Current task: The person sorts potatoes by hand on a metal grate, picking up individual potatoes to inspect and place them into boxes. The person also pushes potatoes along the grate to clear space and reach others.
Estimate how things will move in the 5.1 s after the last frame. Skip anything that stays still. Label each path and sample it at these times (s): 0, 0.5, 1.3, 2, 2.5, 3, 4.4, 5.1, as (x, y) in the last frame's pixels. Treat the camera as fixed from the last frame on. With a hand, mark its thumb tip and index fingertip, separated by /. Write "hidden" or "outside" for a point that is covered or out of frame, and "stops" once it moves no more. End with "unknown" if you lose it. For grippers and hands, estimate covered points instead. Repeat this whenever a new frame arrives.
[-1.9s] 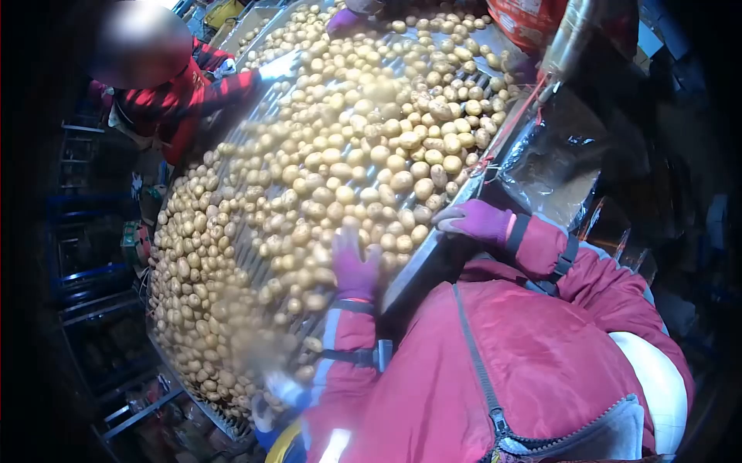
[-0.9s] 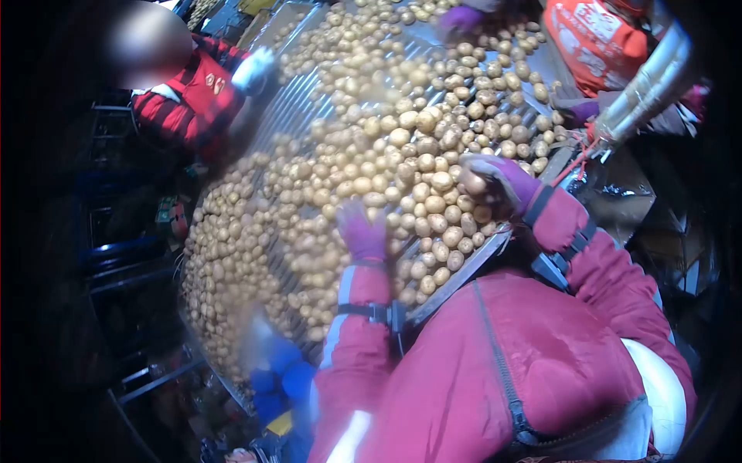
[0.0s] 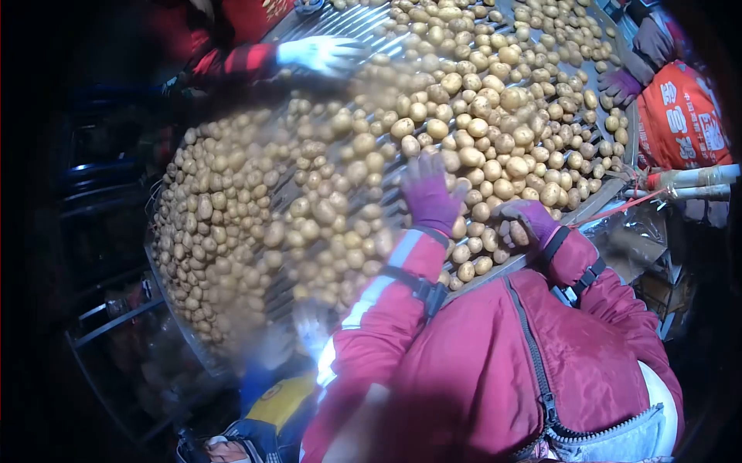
oval brownish potato: (518, 234) (522, 232) (553, 267) (628, 366) (633, 331) (605, 289) hidden (518, 257)
small potato: hidden hidden (533, 233) (640, 358) hidden hidden hidden hidden
left hand: (466, 185)/(437, 154) (351, 189)/(335, 187) (523, 242)/(525, 214) (530, 196)/(519, 157) (525, 195)/(519, 156) (515, 214)/(502, 178) (443, 191)/(425, 171) (362, 227)/(340, 218)
right hand: (503, 214)/(493, 219) (509, 214)/(500, 216) (542, 238)/(523, 238) (644, 358)/(639, 355) (648, 322)/(639, 311) (607, 273)/(592, 270) (515, 234)/(503, 238) (516, 237)/(497, 242)

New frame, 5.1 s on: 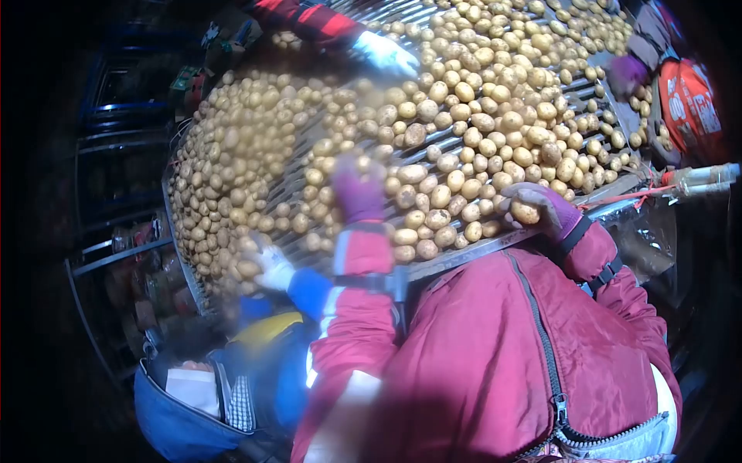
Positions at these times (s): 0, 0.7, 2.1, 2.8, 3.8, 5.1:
oval brownish potato: (525, 212) (518, 214) (543, 228) (525, 223) (535, 227) (578, 248)
left hand: (378, 163)/(358, 152) (334, 201)/(326, 192) (441, 198)/(405, 181) (398, 215)/(389, 202) (406, 189)/(399, 181) (559, 206)/(561, 196)
right hand: (525, 190)/(506, 195) (506, 226)/(499, 204) (535, 232)/(528, 205) (513, 239)/(506, 210) (524, 234)/(515, 213) (584, 217)/(563, 227)

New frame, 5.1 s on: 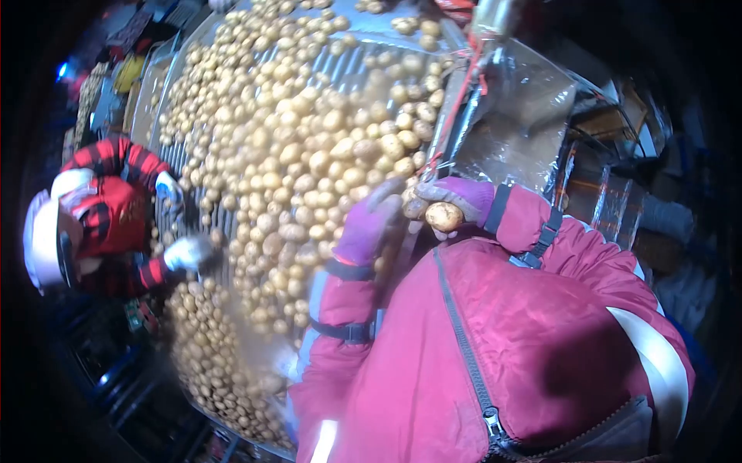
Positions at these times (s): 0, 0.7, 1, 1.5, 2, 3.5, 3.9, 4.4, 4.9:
oval brownish potato: (444, 215) (594, 207) (637, 234) (606, 204) (560, 177) hidden hidden hidden hidden
blemished potato: (415, 207) (591, 181) (647, 219) hidden hidden hidden hidden hidden hidden
left hand: (396, 201)/(397, 184) (428, 184)/(403, 154) (443, 179)/(411, 155) (426, 183)/(404, 153) (417, 181)/(403, 154) (260, 252)/(240, 257) (307, 207)/(280, 202) (306, 322)/(285, 332) (326, 366)/(317, 381)
right hand: (419, 189)/(415, 215) (598, 179)/(583, 180) (652, 221)/(644, 217) (614, 202)/(603, 185) (553, 190)/(557, 155) (372, 158)/(356, 129) (366, 156)/(356, 123) (368, 149)/(357, 118) (368, 137)/(359, 115)

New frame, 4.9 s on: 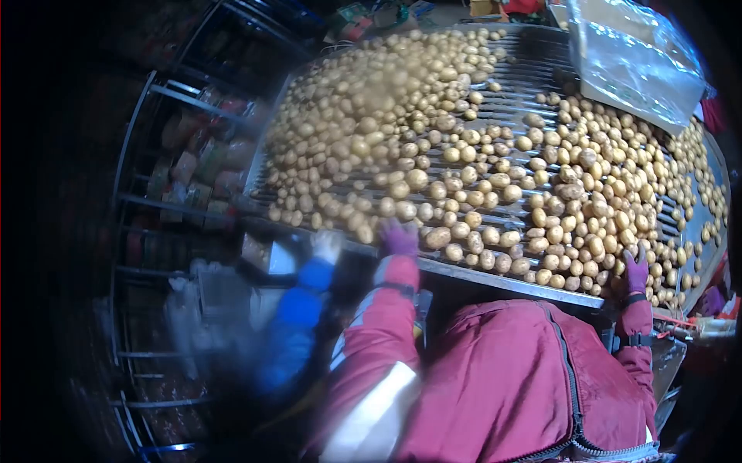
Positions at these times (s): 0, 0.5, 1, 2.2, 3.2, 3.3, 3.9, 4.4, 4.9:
left hand: (415, 225)/(393, 215) (380, 203)/(361, 198) (344, 173)/(339, 173) (379, 107)/(384, 109) (416, 106)/(408, 101) (412, 124)/(406, 119) (564, 169)/(557, 149) (534, 128)/(524, 119) (526, 88)/(521, 79)
right hand: (627, 251)/(638, 241) (624, 228)/(634, 218) (626, 222)/(639, 216) (627, 215)/(642, 208) (618, 204)/(637, 199) (619, 204)/(638, 199) (618, 200)/(636, 197) (623, 204)/(638, 196) (624, 204)/(637, 197)

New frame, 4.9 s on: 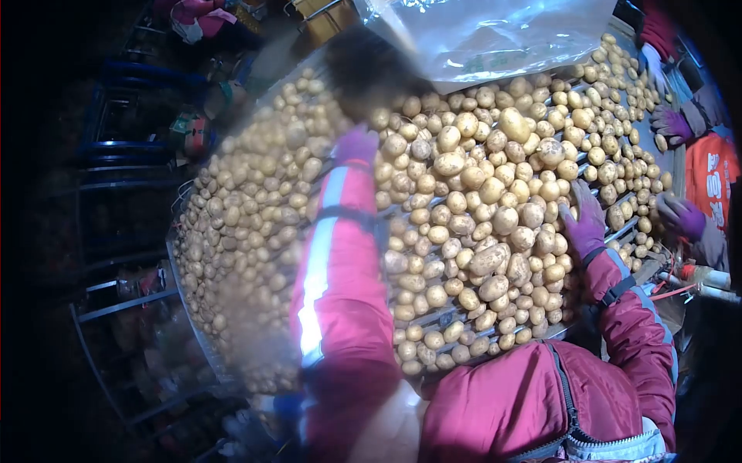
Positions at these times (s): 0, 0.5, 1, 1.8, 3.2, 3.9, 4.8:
greenish round potato: hidden hidden (525, 262) (513, 290) (553, 321) (572, 335) (630, 426)
round brownish potato: hidden hidden hidden (427, 211) (541, 295) (588, 303) (646, 415)
round yellow potato: hidden hidden hidden hidden hidden (572, 303) (644, 409)
left hand: (371, 136)/(360, 125) (429, 183)/(418, 164) (389, 169)/(380, 154) (437, 217)/(433, 200) (414, 96)/(395, 82) (570, 322)/(584, 275) (593, 329)/(612, 301)
right hand: (562, 207)/(574, 184) (562, 206)/(574, 183) (526, 240)/(507, 243) (509, 253)/(489, 243) (559, 288)/(538, 277) (592, 297)/(562, 296) (651, 417)/(650, 406)

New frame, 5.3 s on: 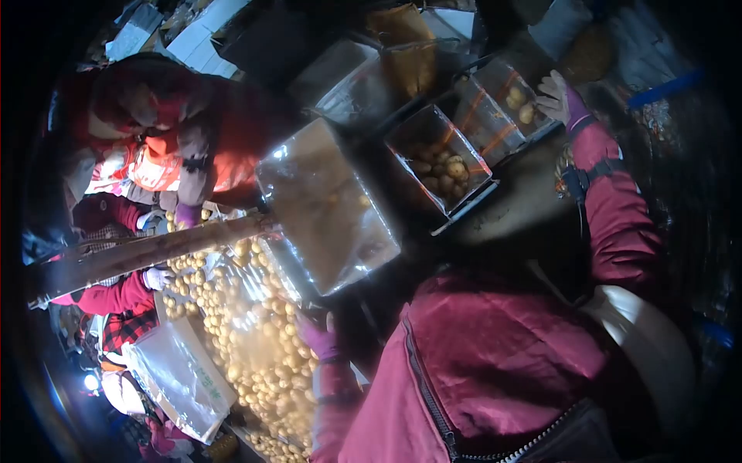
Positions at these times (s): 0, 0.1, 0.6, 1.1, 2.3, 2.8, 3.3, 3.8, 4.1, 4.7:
long yellow potato: (235, 368) (235, 368) (235, 368) (235, 368) (240, 354) (290, 349) (338, 308) (431, 187) hidden hidden
pale oval potato: hidden hidden hidden hidden hidden (260, 359) (304, 303) (418, 166) hidden hidden
left hand: (332, 314)/(293, 308) (332, 315)/(295, 307) (318, 334)/(290, 332) (286, 381)/(270, 401) (240, 362)/(240, 352) (273, 364)/(255, 357) (311, 334)/(298, 313) (321, 326)/(313, 307) (286, 352)/(281, 341) (225, 329)/(214, 329)
right hand: (552, 69)/(542, 79) (513, 80)/(495, 85) (295, 323)/(307, 332) (280, 357)/(296, 359) (252, 348)/(266, 344) (270, 344)/(281, 355) (308, 302)/(310, 306) (421, 131)/(424, 125) (279, 309)/(282, 310) (258, 339)/(267, 333)

